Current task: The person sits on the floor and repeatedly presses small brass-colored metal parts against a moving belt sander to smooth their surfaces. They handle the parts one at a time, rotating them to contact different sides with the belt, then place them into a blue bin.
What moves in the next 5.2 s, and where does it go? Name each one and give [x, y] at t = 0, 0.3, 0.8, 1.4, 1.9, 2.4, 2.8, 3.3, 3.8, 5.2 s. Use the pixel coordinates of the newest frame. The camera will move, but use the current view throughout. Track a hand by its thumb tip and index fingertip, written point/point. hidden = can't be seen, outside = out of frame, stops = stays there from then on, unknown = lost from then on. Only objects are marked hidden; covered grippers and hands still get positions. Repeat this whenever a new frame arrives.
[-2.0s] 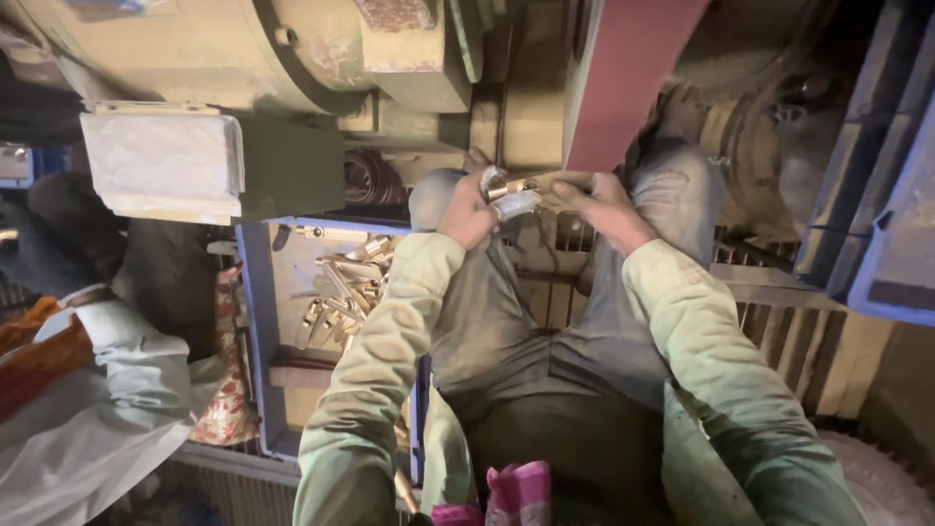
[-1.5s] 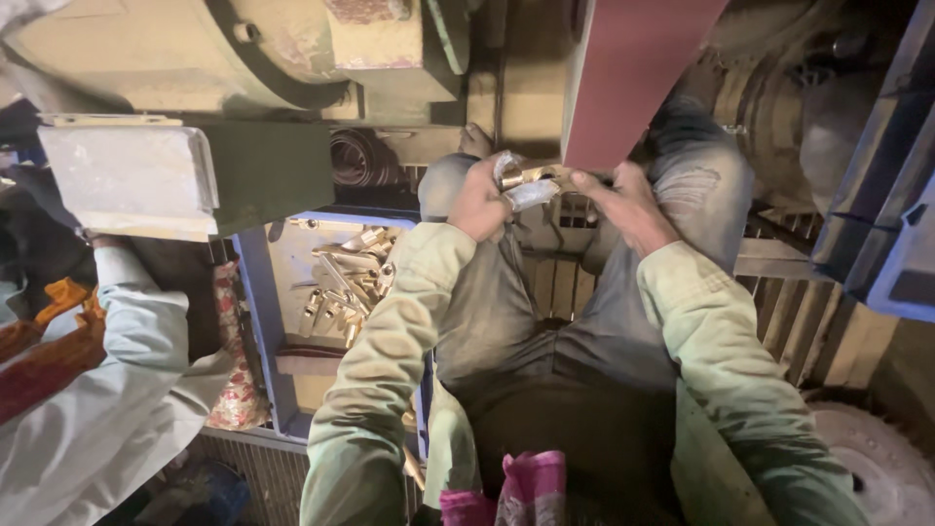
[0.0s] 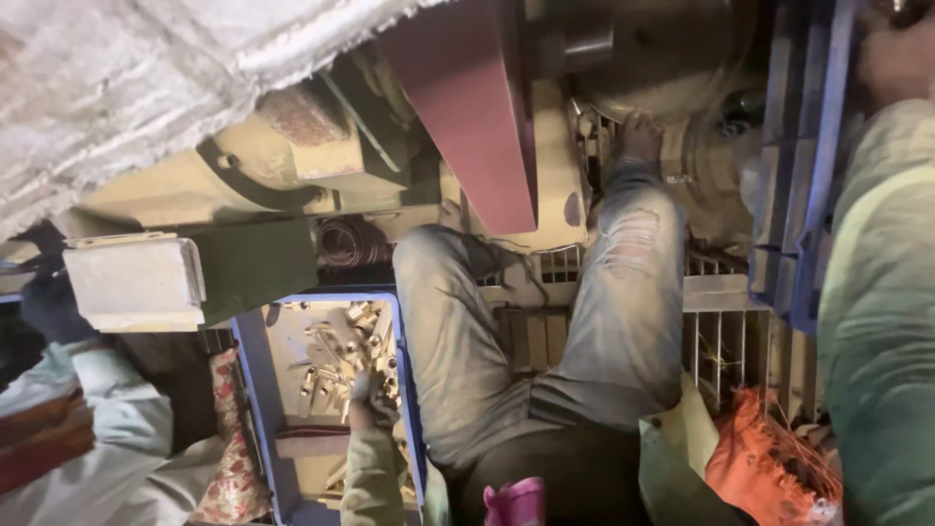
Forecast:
brass lever handle: hidden hidden [621, 326] [546, 266] [551, 254] [551, 253] [540, 259] [545, 251] [539, 252] [561, 251]
left hand: [360, 368]/[375, 375] [357, 324]/[382, 308] [564, 341]/[571, 325] [521, 288]/[526, 284] [523, 267]/[534, 265] [524, 267]/[531, 265] [520, 281]/[520, 258] [517, 266]/[518, 261] [517, 279]/[521, 255] [530, 259]/[528, 249]
right hand: outside [914, 45]/[896, 40] [675, 366]/[702, 363] [581, 271]/[579, 259] [562, 264]/[564, 243] [563, 263]/[570, 243] [573, 252]/[577, 246] [554, 262]/[546, 240] [579, 256]/[574, 240] [565, 256]/[561, 251]

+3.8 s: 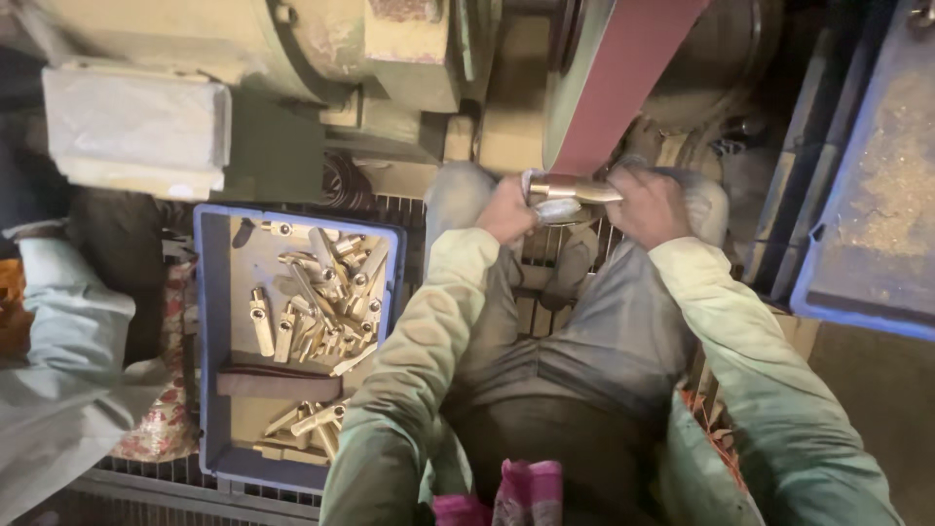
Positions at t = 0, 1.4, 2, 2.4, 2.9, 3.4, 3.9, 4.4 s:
brass lever handle: [576, 190] [597, 192] [595, 248] [600, 203] [596, 198] [589, 196] [595, 194] [542, 198]
left hand: [549, 214]/[558, 191] [563, 197]/[560, 190] [562, 262]/[555, 226] [553, 213]/[561, 210] [568, 205]/[564, 192] [559, 206]/[559, 194] [557, 206]/[556, 187] [527, 224]/[514, 208]
right hand: [614, 198]/[612, 183] [604, 193]/[598, 191] [626, 267]/[623, 247] [617, 225]/[623, 234] [606, 207]/[603, 203] [597, 201]/[593, 190] [608, 219]/[613, 214] [560, 206]/[561, 195]

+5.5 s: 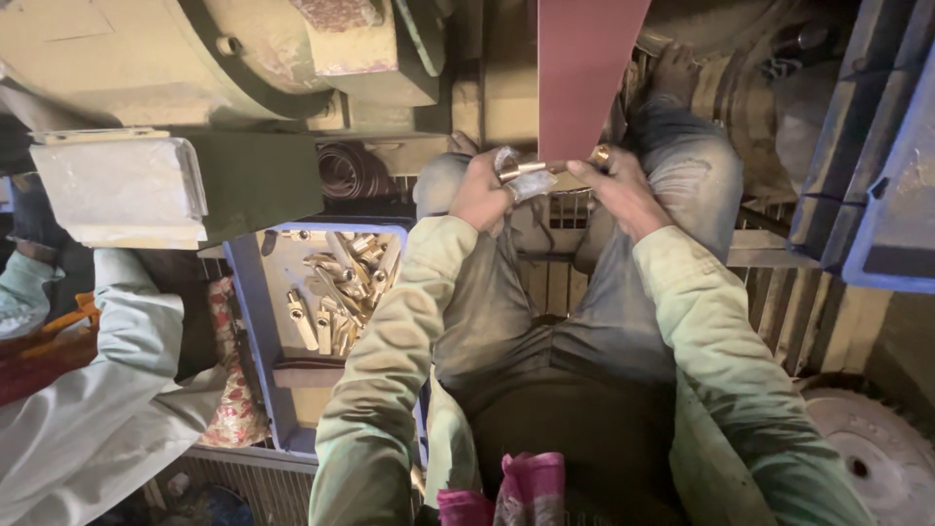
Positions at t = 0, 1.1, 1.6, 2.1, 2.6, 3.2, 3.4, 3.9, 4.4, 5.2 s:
brass lever handle: [552, 167] [556, 231] [530, 167] [529, 166] [535, 159] [535, 155] [473, 193] hidden hidden hidden
large blue plastic bin: [900, 168] [900, 168] [900, 168] [900, 168] [900, 168] [900, 168] [900, 168] outside outside outside
left hand: [512, 191]/[520, 168] [541, 271]/[532, 221] [494, 192]/[490, 168] [495, 192]/[502, 166] [523, 182]/[520, 165] [500, 178]/[501, 155] [435, 225]/[427, 203] [371, 283]/[383, 271] [425, 248]/[423, 226] [391, 216]/[419, 207]
right hand: [571, 165]/[568, 158] [612, 217]/[605, 206] [551, 170]/[548, 165] [558, 163]/[554, 157] [575, 158]/[570, 155] [552, 163]/[547, 155] [703, 191]/[718, 179] [908, 258]/[920, 267] outside outside

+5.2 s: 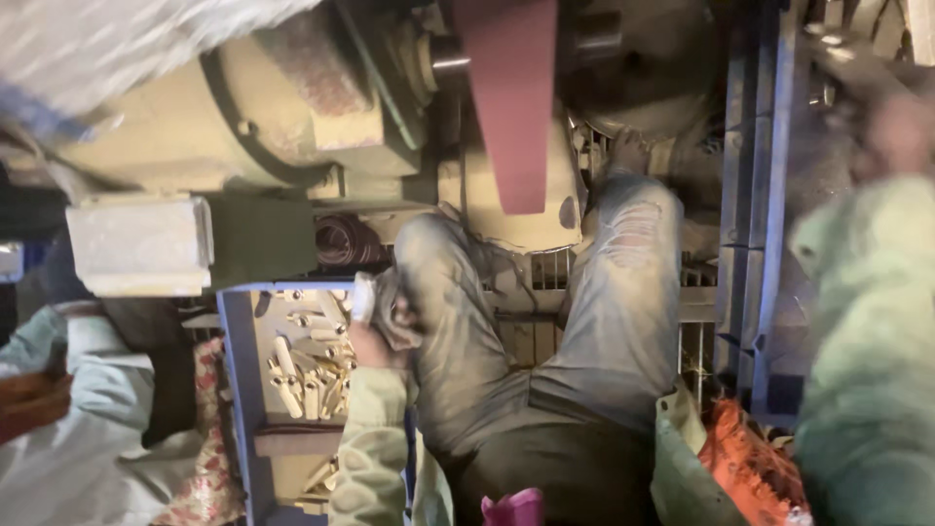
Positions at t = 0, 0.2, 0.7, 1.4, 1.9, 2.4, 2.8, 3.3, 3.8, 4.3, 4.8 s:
brass lever handle: [855, 66] [896, 182] [551, 276] [551, 237] [548, 235] [540, 238] [543, 242] [539, 244] [563, 267] [573, 234] [566, 235]
left hand: [366, 290]/[392, 281] [451, 297]/[467, 282] [532, 298]/[529, 285] [531, 247]/[536, 246] [522, 251]/[530, 246] [526, 259]/[527, 234] [520, 259]/[533, 248] [525, 256]/[526, 247] [514, 277]/[517, 247] [538, 249]/[545, 236] [532, 249]/[537, 242]
right hand: [859, 64]/[862, 67] [838, 242]/[850, 244] [584, 282]/[581, 268] [561, 248]/[568, 233] [562, 244]/[563, 227] [573, 242]/[572, 231] [551, 248]/[545, 227] [567, 242]/[569, 234] [583, 291]/[580, 265] [582, 250]/[584, 252] [572, 243]/[582, 228]

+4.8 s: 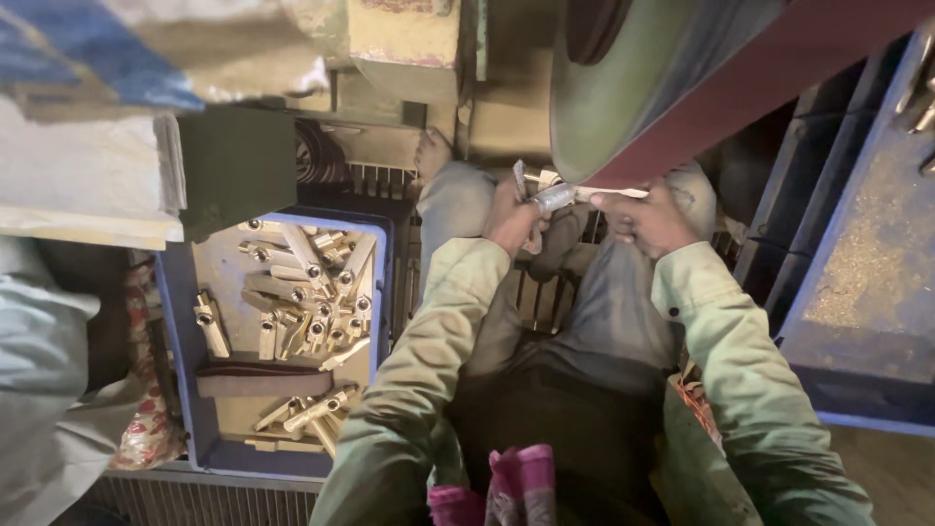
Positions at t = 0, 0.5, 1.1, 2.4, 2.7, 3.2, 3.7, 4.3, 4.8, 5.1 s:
brass lever handle: [590, 188] [599, 185] [595, 269] [585, 185] [598, 186] [592, 259] [528, 183] [520, 179] stops
left hand: [548, 199]/[553, 191] [554, 193]/[560, 180] [566, 293]/[561, 243] [555, 196]/[553, 182] [552, 200]/[556, 178] [561, 302]/[564, 254] [494, 210]/[498, 196] [485, 205]/[497, 182] [488, 201]/[503, 177] [491, 193]/[499, 173]
right hand: [599, 200]/[611, 184] [604, 201]/[606, 198] [628, 292]/[622, 263] [596, 198]/[594, 183] [607, 201]/[599, 186] [611, 274]/[611, 247] [547, 191]/[542, 175] [545, 182]/[538, 173] [544, 178]/[539, 169] [536, 175]/[530, 167]

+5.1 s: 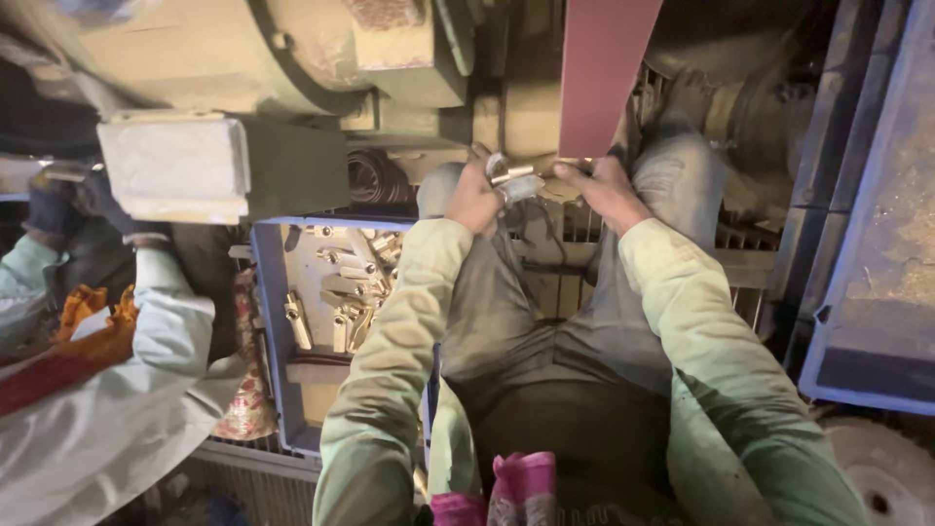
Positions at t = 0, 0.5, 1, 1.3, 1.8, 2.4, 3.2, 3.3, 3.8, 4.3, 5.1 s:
brass lever handle: [538, 171] [553, 225] [534, 173] [533, 170] [535, 168] [529, 175] [360, 230] hidden hidden hidden hidden
brass lever handle: hidden hidden hidden hidden hidden hidden hidden hidden hidden [774, 248] [589, 178]
left hand: [509, 186]/[517, 168] [521, 249]/[519, 221] [498, 200]/[503, 179] [496, 196]/[505, 179] [514, 188]/[526, 171] [501, 195]/[508, 172] [354, 264]/[364, 255] [351, 270]/[363, 265] [375, 241]/[384, 247] [503, 253]/[495, 220] [564, 202]/[572, 191]
right hand: [556, 169]/[553, 163] [599, 231]/[597, 211] [554, 179]/[551, 168] [556, 177]/[555, 171] [572, 170]/[570, 163] [554, 171]/[556, 161] [889, 125]/[916, 123] outside outside [739, 276]/[752, 266] [626, 184]/[632, 179]

